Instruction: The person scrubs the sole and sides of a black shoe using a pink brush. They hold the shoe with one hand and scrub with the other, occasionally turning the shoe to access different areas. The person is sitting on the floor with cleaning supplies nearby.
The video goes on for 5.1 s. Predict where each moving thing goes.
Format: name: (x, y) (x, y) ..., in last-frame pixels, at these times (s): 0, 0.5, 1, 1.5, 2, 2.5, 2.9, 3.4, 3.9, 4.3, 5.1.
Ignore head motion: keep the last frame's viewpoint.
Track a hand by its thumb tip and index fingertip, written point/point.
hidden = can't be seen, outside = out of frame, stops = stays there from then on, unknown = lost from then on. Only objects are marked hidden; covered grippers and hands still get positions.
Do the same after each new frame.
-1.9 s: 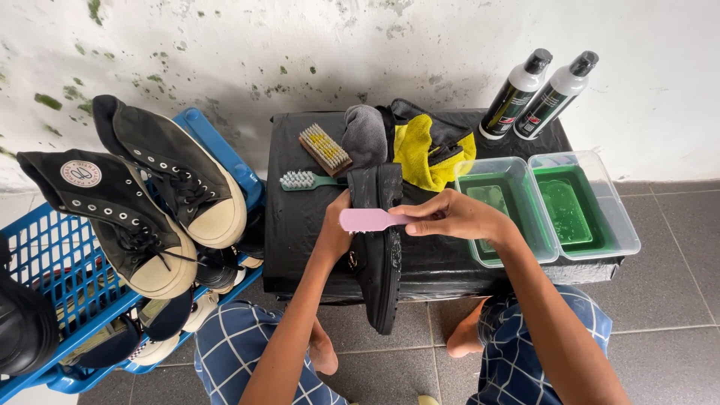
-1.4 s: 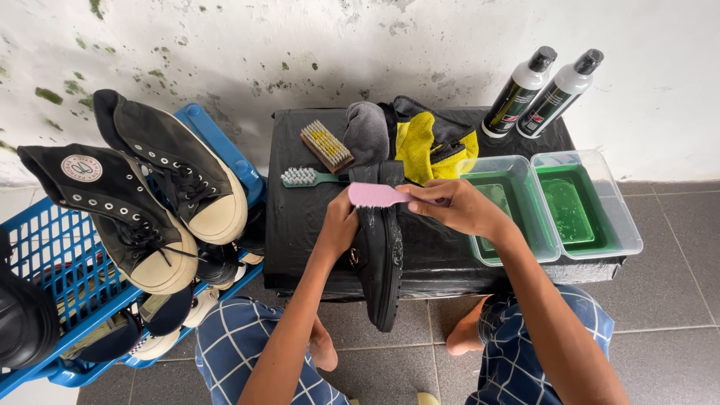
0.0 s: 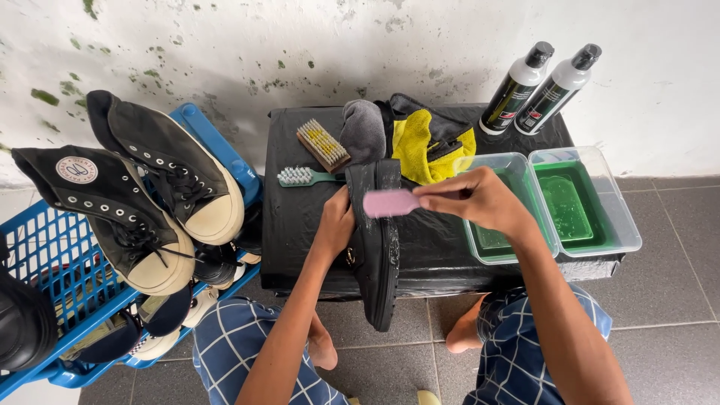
pink scrubbing brush: (407, 201) (398, 211) (390, 184) (388, 240) (388, 176) (383, 196) (382, 183) (376, 184) (387, 216) (398, 179) (393, 222)
left hand: (361, 189)/(373, 194) (359, 191)/(371, 196) (359, 191)/(371, 191) (359, 194)/(369, 195) (359, 192)/(370, 190) (360, 197)/(370, 200) (362, 200)/(371, 191) (364, 200)/(367, 184) (369, 197)/(369, 178) (367, 195)/(365, 172) (366, 195)/(365, 172)
right hand: (425, 201)/(417, 191) (414, 210)/(407, 203) (404, 185)/(395, 181) (403, 226)/(394, 223) (402, 182)/(397, 173) (397, 196)/(390, 187) (399, 185)/(390, 179) (396, 183)/(383, 177) (409, 208)/(394, 202) (423, 186)/(406, 176) (419, 218)/(404, 212)

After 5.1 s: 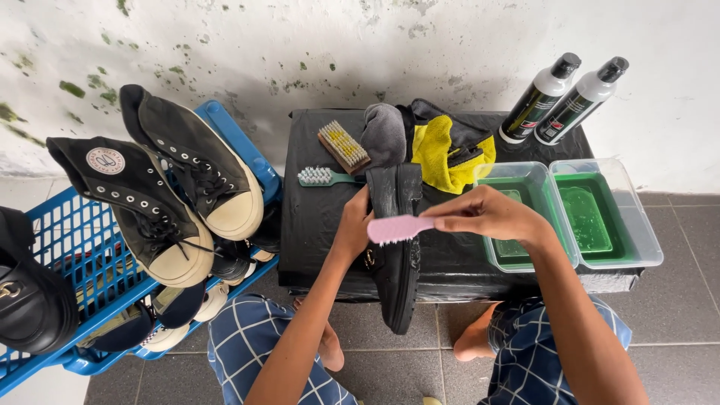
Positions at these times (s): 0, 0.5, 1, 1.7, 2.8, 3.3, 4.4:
pink scrubbing brush: (413, 225) (422, 193) (424, 220) (413, 226) (416, 227) (423, 196) (416, 200)
right hand: (439, 222)/(424, 215) (444, 206)/(434, 191) (449, 222)/(431, 210) (435, 230)/(422, 226) (435, 237)/(430, 236) (438, 213)/(429, 202) (432, 211)/(423, 206)

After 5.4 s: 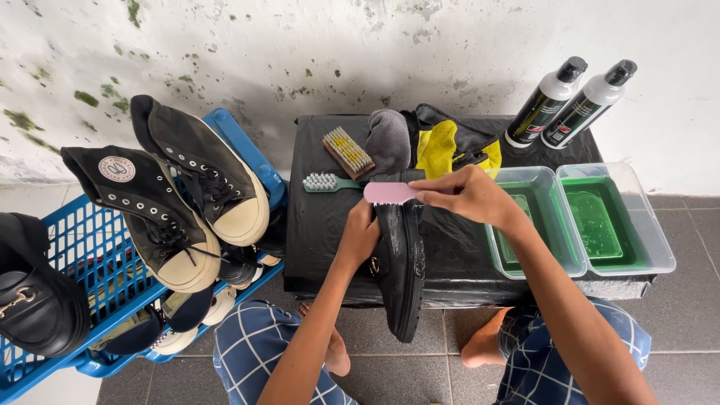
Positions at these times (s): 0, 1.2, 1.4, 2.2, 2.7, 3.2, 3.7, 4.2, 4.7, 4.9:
pink scrubbing brush: (409, 194) (415, 219) (416, 206) (437, 208) (439, 191) (433, 204) (441, 203) (444, 200) (439, 197) (438, 217)
right hand: (423, 195)/(414, 186) (432, 224)/(423, 219) (434, 215)/(427, 212) (454, 215)/(442, 208) (456, 206)/(448, 190) (461, 219)/(443, 190) (461, 216)/(447, 199) (462, 212)/(446, 198) (452, 205)/(445, 193) (449, 225)/(443, 217)

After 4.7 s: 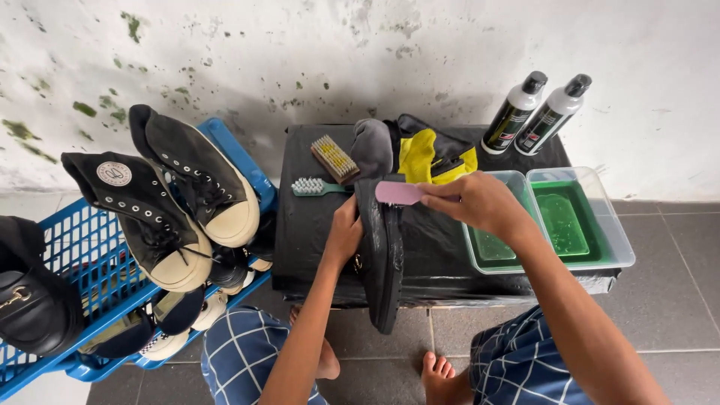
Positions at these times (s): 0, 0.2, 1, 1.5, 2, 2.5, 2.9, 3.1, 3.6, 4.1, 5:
pink scrubbing brush: (419, 195) (417, 213) (413, 185) (416, 178) (418, 212) (415, 198) (407, 181) (400, 218) (388, 180) (396, 168) (398, 181)
right hand: (430, 201)/(425, 191) (426, 220)/(422, 214) (423, 191)/(424, 187) (425, 186)/(427, 181) (432, 218)/(427, 212) (427, 204)/(423, 199) (414, 190)/(410, 183) (414, 218)/(407, 218) (391, 184)/(390, 178) (401, 174)/(400, 165) (409, 189)/(408, 188)

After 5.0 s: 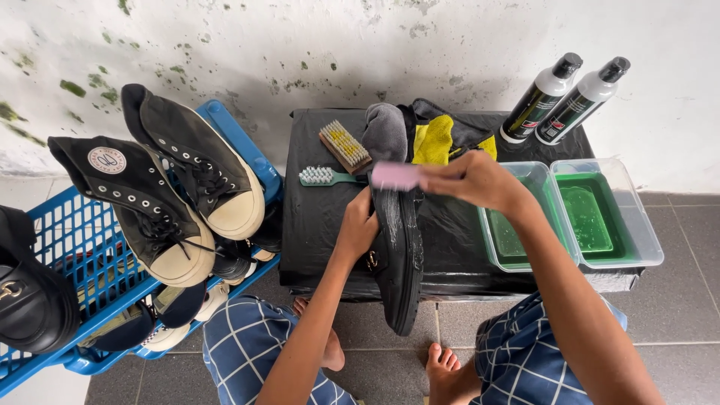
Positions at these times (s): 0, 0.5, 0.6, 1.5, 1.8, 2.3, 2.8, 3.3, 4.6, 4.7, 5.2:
pink scrubbing brush: (415, 177) (397, 201) (405, 181) (408, 172) (410, 187) (422, 173) (416, 175) (408, 192) (403, 176) (391, 193) (387, 186)
left hand: (385, 197)/(387, 178) (376, 201)/(379, 183) (382, 197)/(383, 179) (384, 198)/(390, 185) (383, 198)/(385, 179) (383, 196)/(386, 178) (384, 196)/(387, 178) (383, 197)/(386, 178) (382, 196)/(384, 178) (376, 206)/(386, 208) (382, 201)/(383, 184)
right hand: (428, 186)/(425, 184) (410, 205)/(406, 200) (416, 192)/(412, 183) (416, 181)/(417, 174) (419, 195)/(418, 192) (434, 195)/(424, 164) (433, 191)/(421, 176) (426, 195)/(417, 187) (418, 188)/(409, 176) (412, 200)/(403, 185) (401, 196)/(397, 187)

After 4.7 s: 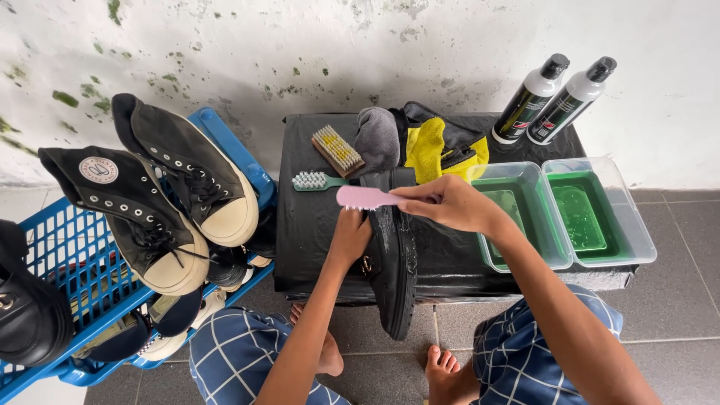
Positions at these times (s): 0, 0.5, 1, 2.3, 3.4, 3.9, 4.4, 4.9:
pink scrubbing brush: (382, 198) (378, 191) (393, 184) (405, 237) (438, 203) (436, 193) (428, 194) (424, 185)
left hand: (368, 211)/(379, 212) (374, 205)/(375, 189) (375, 203)/(380, 191) (375, 205)/(378, 188) (373, 205)/(364, 180) stops
right hand: (403, 204)/(394, 189) (391, 201)/(389, 192) (410, 195)/(403, 185) (430, 239)/(418, 232) (464, 213)/(452, 198) (461, 203)/(448, 185) (451, 207)/(436, 191) (442, 192)/(432, 185)

